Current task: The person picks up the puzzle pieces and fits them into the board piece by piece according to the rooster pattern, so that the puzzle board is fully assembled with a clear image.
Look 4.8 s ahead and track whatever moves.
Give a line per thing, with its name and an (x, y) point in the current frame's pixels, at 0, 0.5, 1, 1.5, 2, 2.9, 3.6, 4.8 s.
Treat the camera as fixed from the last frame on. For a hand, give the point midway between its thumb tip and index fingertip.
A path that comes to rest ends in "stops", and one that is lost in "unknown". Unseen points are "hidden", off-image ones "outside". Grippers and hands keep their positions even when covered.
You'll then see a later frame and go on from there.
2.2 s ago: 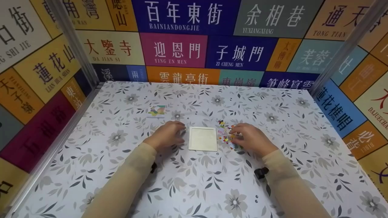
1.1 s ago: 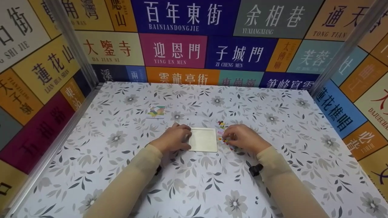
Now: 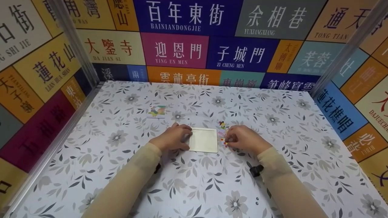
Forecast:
lilac, red and yellow corner puzzle piece: (224, 141) (222, 139) (215, 137) (206, 136) (200, 136) (195, 132) stops
right hand: (230, 141) (227, 138) (221, 136) (211, 135) (206, 134) (201, 131) (204, 131) (223, 133)

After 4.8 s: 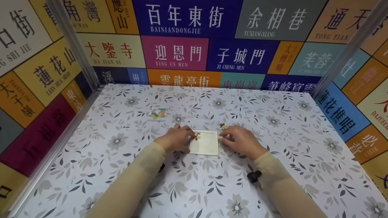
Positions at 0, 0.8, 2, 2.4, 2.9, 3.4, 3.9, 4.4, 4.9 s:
blue and lilac edge puzzle piece: hidden (234, 143) (236, 148) (236, 148) (236, 148) (236, 148) (232, 148) (231, 147) (227, 146)
right hand: (224, 135) (236, 141) (237, 148) (237, 148) (237, 148) (236, 147) (235, 147) (236, 148) (233, 146)

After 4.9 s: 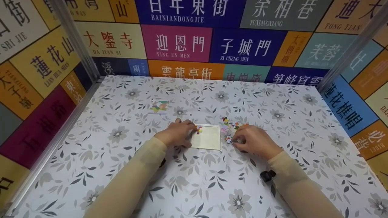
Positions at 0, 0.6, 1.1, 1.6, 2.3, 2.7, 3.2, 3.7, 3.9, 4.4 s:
blue and lilac edge puzzle piece: (230, 140) (222, 136) (216, 133) (213, 132) (208, 130) (206, 129) stops
right hand: (236, 140) (229, 135) (224, 133) (220, 131) (216, 129) (212, 128) stops

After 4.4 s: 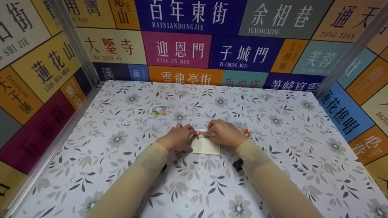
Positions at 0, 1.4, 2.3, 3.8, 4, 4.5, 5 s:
right hand: (210, 135) (228, 135) (239, 136) (249, 145) stops

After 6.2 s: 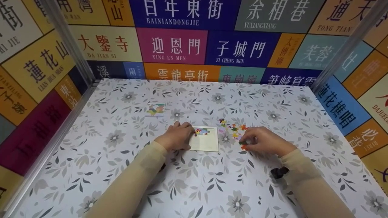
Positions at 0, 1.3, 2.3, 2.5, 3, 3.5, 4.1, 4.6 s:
green and orange corner puzzle piece: (244, 146) (243, 147) (237, 139) (235, 138) (229, 138) (226, 137) (220, 136) (215, 133)
right hand: (246, 143) (248, 144) (241, 137) (239, 137) (235, 136) (231, 135) (225, 133) (220, 132)

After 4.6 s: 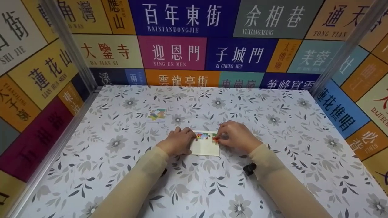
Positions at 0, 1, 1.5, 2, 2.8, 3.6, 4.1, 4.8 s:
right hand: (220, 137) (217, 135) (216, 135) (216, 136) (221, 134) (231, 129) (231, 129) (228, 124)

